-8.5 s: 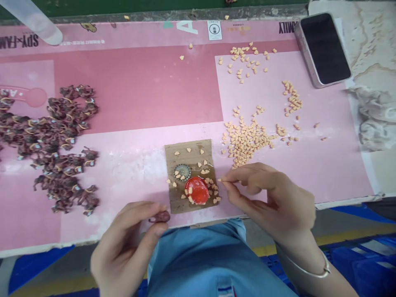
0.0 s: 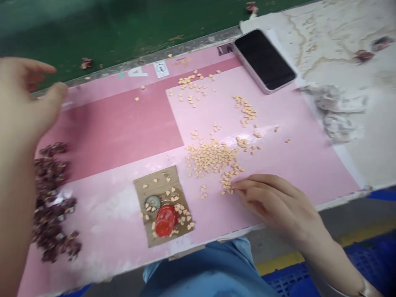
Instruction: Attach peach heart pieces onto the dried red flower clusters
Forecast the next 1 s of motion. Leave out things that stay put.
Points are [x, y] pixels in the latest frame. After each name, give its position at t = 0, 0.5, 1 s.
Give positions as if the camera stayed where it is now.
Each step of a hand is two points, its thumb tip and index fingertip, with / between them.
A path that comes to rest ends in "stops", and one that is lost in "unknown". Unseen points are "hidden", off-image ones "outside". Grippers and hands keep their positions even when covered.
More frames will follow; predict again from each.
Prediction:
dark red flower cluster: [67, 205] [67, 214] [75, 206]
peach heart piece: [231, 185] [213, 196] [179, 198]
right hand: [245, 193]/[234, 197] [220, 193]/[230, 213] [190, 192]/[184, 211]

